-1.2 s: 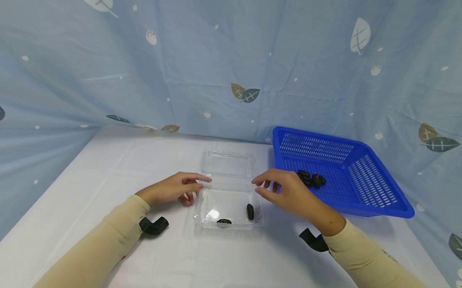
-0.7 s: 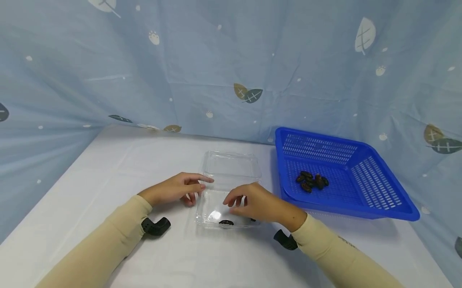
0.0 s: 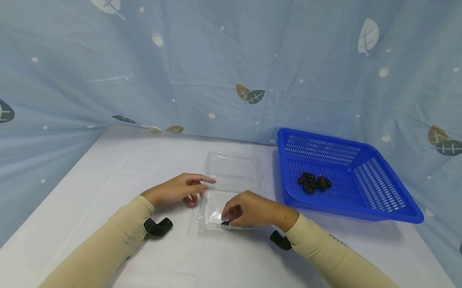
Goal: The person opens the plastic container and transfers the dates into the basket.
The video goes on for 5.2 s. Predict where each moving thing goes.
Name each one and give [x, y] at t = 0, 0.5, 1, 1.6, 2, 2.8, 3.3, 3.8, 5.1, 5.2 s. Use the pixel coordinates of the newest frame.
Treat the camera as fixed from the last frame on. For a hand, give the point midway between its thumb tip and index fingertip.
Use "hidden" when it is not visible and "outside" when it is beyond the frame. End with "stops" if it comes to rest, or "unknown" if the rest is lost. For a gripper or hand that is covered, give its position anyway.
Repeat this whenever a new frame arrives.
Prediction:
dark date: [227, 223] [228, 222] [241, 193] [292, 159] [303, 163] [301, 180] [299, 183] stops
right hand: [225, 226] [225, 225] [240, 198] [291, 162] [303, 167] [301, 182] [301, 181] [299, 170] [250, 216] [249, 216]

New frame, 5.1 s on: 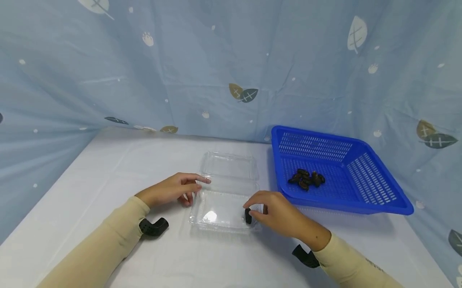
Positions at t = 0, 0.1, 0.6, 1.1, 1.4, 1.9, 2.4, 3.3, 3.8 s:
dark date: [248, 216] [248, 216] [248, 216] [247, 217] [249, 216] [250, 201] [293, 166] [314, 181] [318, 180]
right hand: [245, 214] [244, 214] [246, 216] [244, 219] [245, 221] [248, 206] [293, 171] [314, 184] [319, 169]

